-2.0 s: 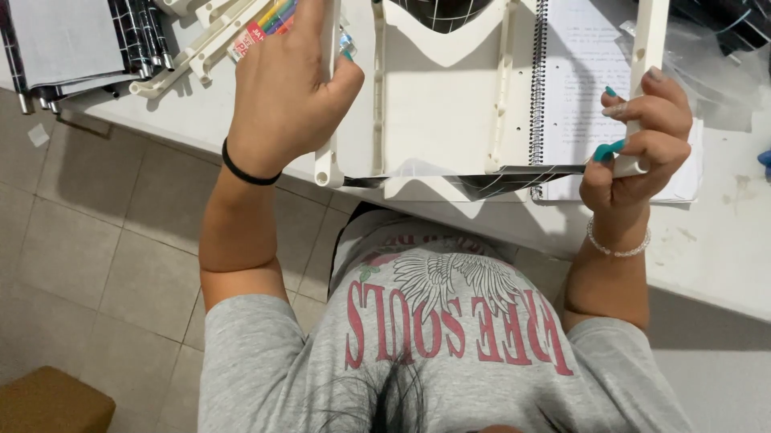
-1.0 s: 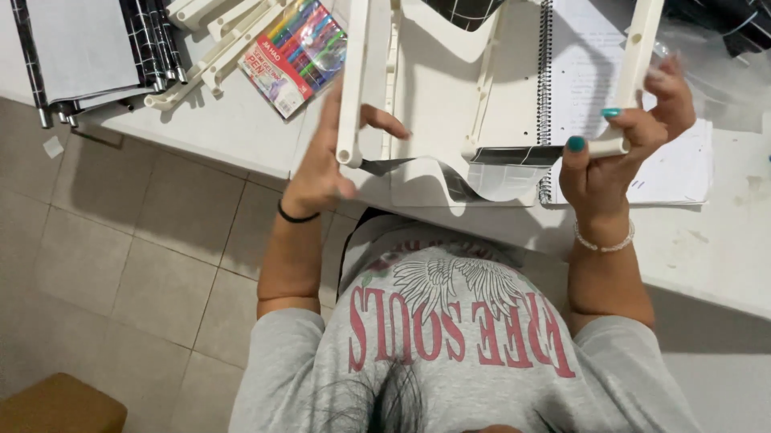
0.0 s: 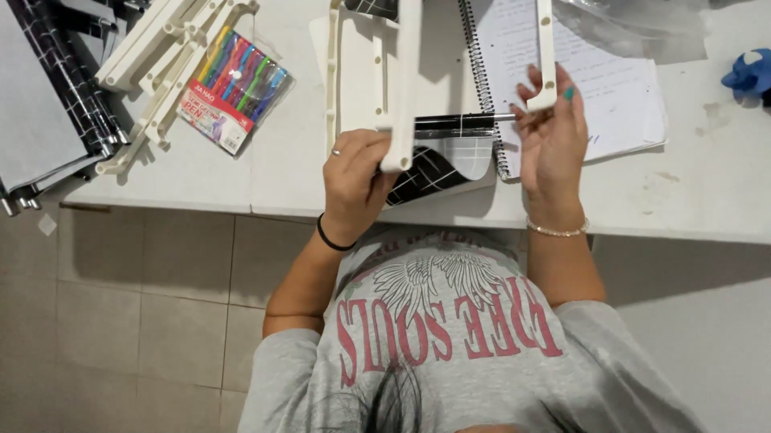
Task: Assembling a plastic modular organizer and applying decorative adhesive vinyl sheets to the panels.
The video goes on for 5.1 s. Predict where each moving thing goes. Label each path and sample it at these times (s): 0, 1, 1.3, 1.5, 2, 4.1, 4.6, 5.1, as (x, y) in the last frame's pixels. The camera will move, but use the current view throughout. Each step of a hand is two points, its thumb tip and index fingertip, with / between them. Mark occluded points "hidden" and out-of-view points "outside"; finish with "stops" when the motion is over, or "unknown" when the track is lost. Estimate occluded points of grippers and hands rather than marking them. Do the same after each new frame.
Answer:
white plastic organizer frame with black panel: (440, 60) (429, 75) (429, 75) (427, 75) (423, 75) (430, 17) (429, 25) (425, 18)
black grid-patterned sheet with metal rods: (440, 159) (409, 154) (409, 154) (407, 153) (403, 156) (410, 164) stops
left hand: (400, 154)/(400, 145) (435, 183)/(423, 178) (430, 178)/(416, 177) (430, 179)/(412, 178) (431, 178)/(410, 172) outside outside outside
right hand: (569, 90)/(552, 70) (453, 173)/(450, 161) (440, 169)/(449, 159) (441, 166)/(446, 158) (438, 162)/(440, 162) outside unknown

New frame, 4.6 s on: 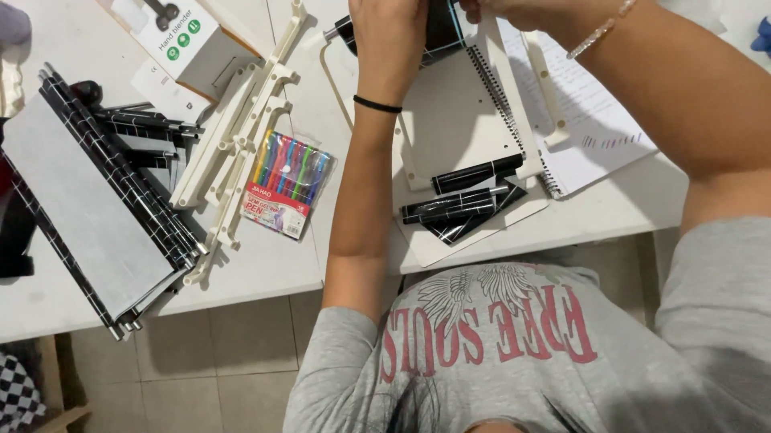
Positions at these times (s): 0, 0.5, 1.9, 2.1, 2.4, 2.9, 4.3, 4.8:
left hand: outside/(435, 0) outside outside/(429, 5) outside outside outside outside outside

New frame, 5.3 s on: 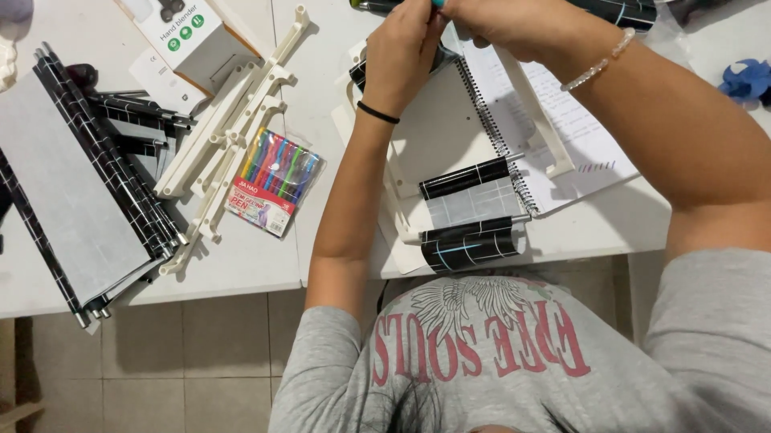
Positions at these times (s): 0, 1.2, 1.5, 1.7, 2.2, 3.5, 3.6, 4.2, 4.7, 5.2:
white plastic organizer frame with black panel: (455, 94) (457, 87) (455, 62) (440, 55) (444, 84) (489, 93) (490, 95) (491, 87) (456, 92) (480, 89)
black grid-patterned sheet with metal rods: (470, 216) (470, 216) (470, 216) (470, 216) (452, 258) (417, 210) (421, 210) (424, 215) (423, 221) (439, 218)
right hand: (443, 9)/(459, 13) outside/(469, 1) outside outside (550, 16)/(549, 2) unknown

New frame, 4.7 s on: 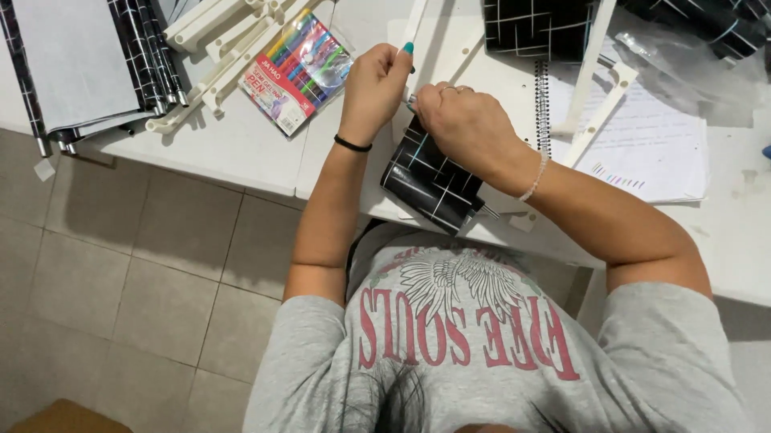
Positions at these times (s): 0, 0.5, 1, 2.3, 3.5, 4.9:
white plastic organizer frame with black panel: (524, 54) (555, 57) (527, 52) (518, 65) (515, 85) (538, 80)
black grid-patterned sheet with metal rods: (431, 180) (448, 184) (442, 186) (479, 171) (492, 155) (560, 135)
left hand: (405, 54)/(393, 80) (422, 70)/(418, 75) (411, 63)/(399, 90) (427, 105)/(438, 113) (431, 119)/(448, 115) (516, 193)/(513, 191)
right hand: (419, 99)/(439, 112) (427, 113)/(450, 128) (425, 117)/(447, 125) (558, 118)/(562, 99) (513, 220)/(526, 213) (591, 195)/(572, 169)

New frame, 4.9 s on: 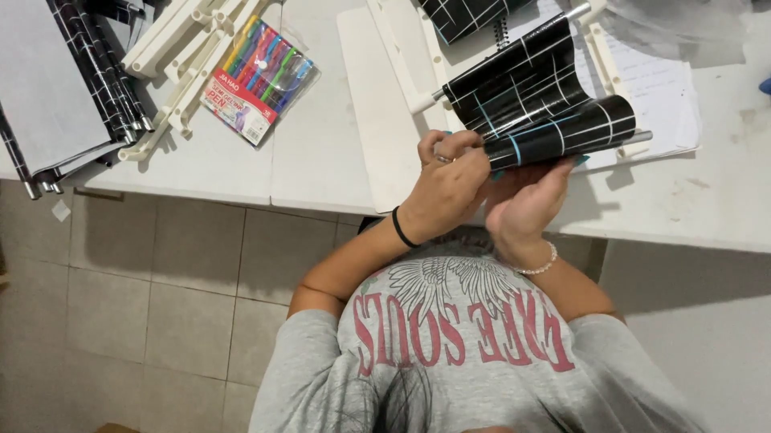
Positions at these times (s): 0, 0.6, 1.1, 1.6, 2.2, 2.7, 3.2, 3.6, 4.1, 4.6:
white plastic organizer frame with black panel: (494, 48) (490, 44) (492, 43) (487, 40) (455, 44) (455, 45) (463, 42) (464, 46) (468, 46) (440, 61)
black grid-patterned sheet with metal rods: (536, 102) (542, 119) (552, 117) (552, 115) (581, 95) (571, 110) (546, 64) (557, 55) (610, 132) (678, 104)
left hand: (490, 170)/(487, 169) (510, 196)/(486, 190) (508, 209)/(488, 195) (502, 202)/(478, 194) (493, 144)/(477, 124) (455, 110)/(450, 118) (490, 125)/(483, 121) (496, 139)/(466, 136) (511, 161)/(471, 159) (471, 164)/(440, 162)
right hand: (568, 161)/(546, 136) (620, 151)/(577, 107) (646, 146)/(603, 86) (702, 134)/(686, 66) (651, 105)/(591, 77) (640, 120)/(616, 88) (574, 78)/(541, 52) (552, 79)/(535, 81) (594, 97)/(574, 113) (696, 142)/(633, 73)

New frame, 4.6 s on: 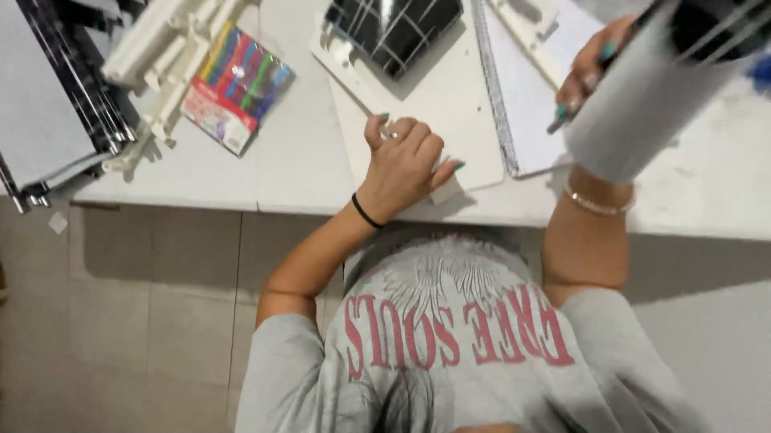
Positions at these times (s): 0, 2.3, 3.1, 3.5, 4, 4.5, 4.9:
white plastic organizer frame with black panel: (422, 54) (419, 32) (459, 8) (460, 12) (452, 14) (447, 28) (432, 50)
black grid-patterned sheet with metal rods: (657, 84) (197, 51) stops
left hand: (459, 157)/(428, 156) (211, 57)/(193, 46) (360, 43)/(373, 20) (340, 12)/outside (329, 21)/outside (324, 44)/outside (379, 51)/outside
right hand: (679, 123)/(613, 56) outside outside outside outside outside (545, 20)/outside

